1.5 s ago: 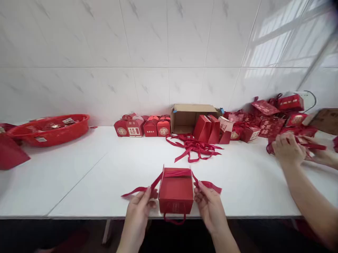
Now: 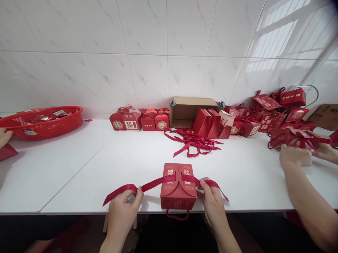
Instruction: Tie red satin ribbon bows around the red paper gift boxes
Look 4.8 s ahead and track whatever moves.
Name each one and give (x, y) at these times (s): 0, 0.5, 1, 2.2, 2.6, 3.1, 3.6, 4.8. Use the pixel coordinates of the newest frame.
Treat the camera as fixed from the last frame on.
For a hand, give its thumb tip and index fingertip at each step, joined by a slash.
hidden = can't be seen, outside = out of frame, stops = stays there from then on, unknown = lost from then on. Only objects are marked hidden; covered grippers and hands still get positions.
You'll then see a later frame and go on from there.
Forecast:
red gift box with cord handle: (178, 187) (178, 187) (177, 187) (177, 187) (177, 190) (176, 203) (177, 210) (177, 206)
red satin ribbon of the gift box: (178, 178) (177, 179) (177, 179) (177, 178) (177, 172) (175, 178) (176, 182) (178, 152)
left hand: (140, 189)/(131, 207) (147, 185)/(145, 199) (151, 185)/(147, 198) (144, 183)/(139, 198) (129, 167)/(125, 165) (150, 130)/(148, 125) (164, 128)/(162, 125) (157, 146)/(151, 138)
right hand: (202, 180)/(195, 183) (195, 183)/(191, 184) (202, 185)/(198, 185) (208, 182)/(211, 192) (218, 170)/(220, 169) (215, 128)/(208, 124) (204, 121)/(197, 123) (208, 147)/(198, 143)

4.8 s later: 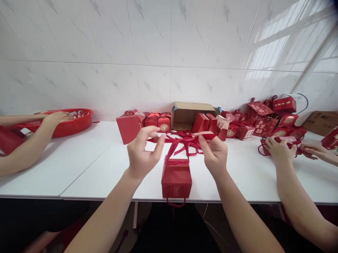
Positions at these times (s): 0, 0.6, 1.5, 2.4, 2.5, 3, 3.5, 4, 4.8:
red gift box with cord handle: (176, 180) (177, 178) (178, 177) (178, 177) (178, 176) (178, 176) (179, 176) (179, 176) (185, 177)
red satin ribbon of the gift box: (178, 143) (177, 165) (177, 167) (178, 169) (178, 167) (178, 167) (179, 167) (179, 167) (187, 163)
left hand: (163, 137)/(158, 132) (137, 169)/(138, 169) (171, 170)/(162, 173) (174, 170)/(169, 175) (174, 170)/(167, 175) (174, 169)/(163, 173) (174, 169)/(163, 172) (173, 169)/(164, 170) (180, 163)/(184, 163)
right hand: (201, 139)/(193, 137) (216, 165)/(215, 161) (185, 167)/(195, 176) (185, 168)/(197, 174) (185, 166)/(197, 174) (195, 164)/(196, 182) (193, 174)/(197, 180) (195, 167)/(198, 176) (203, 172)/(201, 176)

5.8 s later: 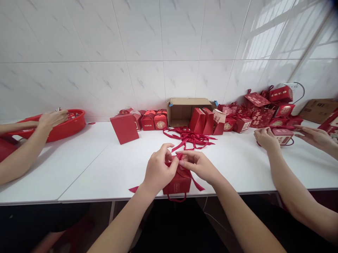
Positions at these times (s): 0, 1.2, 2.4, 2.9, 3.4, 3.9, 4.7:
red gift box with cord handle: (177, 177) (178, 179) (178, 180) (178, 181) (177, 180) (175, 179) (176, 184)
red satin ribbon of the gift box: (179, 162) (176, 164) (178, 160) (176, 162) (178, 162) (179, 165) (176, 170)
left hand: (174, 158)/(175, 149) (166, 164)/(160, 174) (173, 160)/(172, 163) (173, 164)/(173, 165) (175, 160)/(172, 157) (176, 163)/(176, 164) (173, 166)/(175, 168)
right hand: (180, 162)/(177, 157) (178, 161)/(178, 165) (178, 158)/(186, 159) (177, 166)/(175, 163) (179, 161)/(177, 168) (183, 162)/(179, 167) (177, 163)/(175, 162)

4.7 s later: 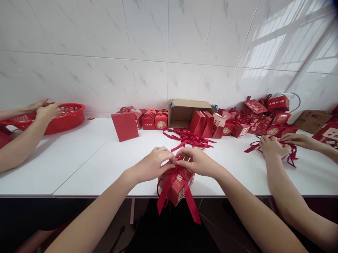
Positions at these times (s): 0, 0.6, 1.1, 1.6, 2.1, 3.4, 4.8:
left hand: (173, 165)/(175, 167) (172, 160)/(171, 163) (172, 168)/(172, 171) (165, 158)/(170, 163) (172, 165)/(174, 172) (180, 164)/(178, 166) (181, 166)/(176, 169)
right hand: (178, 162)/(175, 161) (183, 170)/(171, 173) (186, 168)/(174, 174) (185, 169)/(175, 175) (186, 168)/(176, 176) (186, 160)/(189, 160) (186, 158)/(191, 165)

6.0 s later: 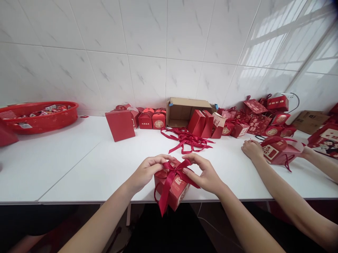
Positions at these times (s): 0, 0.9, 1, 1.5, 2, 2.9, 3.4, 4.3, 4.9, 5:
red gift box with cord handle: (172, 185) (172, 184) (172, 184) (172, 185) (173, 186) (175, 186) (175, 189) (173, 191) (177, 194) (177, 195)
red satin ribbon of the gift box: (174, 171) (174, 170) (174, 170) (174, 173) (174, 173) (175, 175) (178, 177) (173, 176) (177, 185) (178, 185)
left hand: (165, 165)/(169, 172) (168, 161)/(170, 161) (167, 162)/(170, 160) (170, 164)/(172, 160) (165, 169)/(169, 164) (172, 165)/(171, 166) (178, 175)/(176, 174) (172, 165)/(174, 165) (158, 163)/(165, 171) (157, 165)/(165, 167)
right hand: (186, 169)/(183, 160) (186, 174)/(189, 173) (186, 175)/(190, 173) (185, 163)/(191, 172) (183, 162)/(191, 172) (183, 163)/(191, 174) (181, 163)/(188, 176) (184, 164)/(187, 173) (180, 222)/(202, 173) (182, 216)/(202, 173)

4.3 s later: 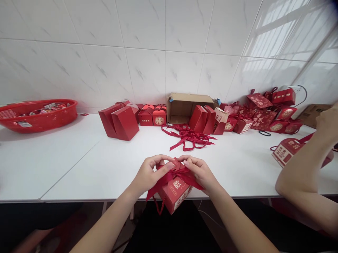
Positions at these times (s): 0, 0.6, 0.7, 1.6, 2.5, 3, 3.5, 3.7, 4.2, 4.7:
red gift box with cord handle: (174, 187) (178, 190) (179, 192) (250, 133) stops
red satin ribbon of the gift box: (175, 173) (179, 181) (180, 181) (251, 126) stops
single red satin ribbon: hidden hidden hidden (176, 146) (176, 179) (173, 173) (159, 169) (159, 169) (154, 190) (153, 188)
bunch of red satin ribbons: (190, 136) (190, 136) (190, 136) (190, 136) (190, 136) (190, 136) (181, 134) (167, 135) (140, 161) (142, 160)
plain red paper gift bag: (109, 122) (109, 122) (109, 122) (109, 122) (109, 122) (109, 122) (109, 122) (109, 122) (120, 120) (127, 119)
left hand: (173, 163)/(175, 164) (158, 161)/(166, 170) (157, 163)/(166, 166) (168, 182)/(168, 174) (149, 179)/(145, 185) (116, 124)/(96, 125) (124, 131)/(98, 124) (123, 132)/(97, 125) (120, 129)/(110, 126) (128, 122)/(125, 122)
right hand: (185, 162)/(188, 171) (182, 221)/(204, 171) (184, 215)/(204, 171) (175, 149)/(173, 151) (213, 168)/(210, 169) (210, 152)/(208, 155) (175, 129)/(181, 125) (156, 140)/(160, 134) (134, 172)/(131, 159) (133, 172)/(130, 160)

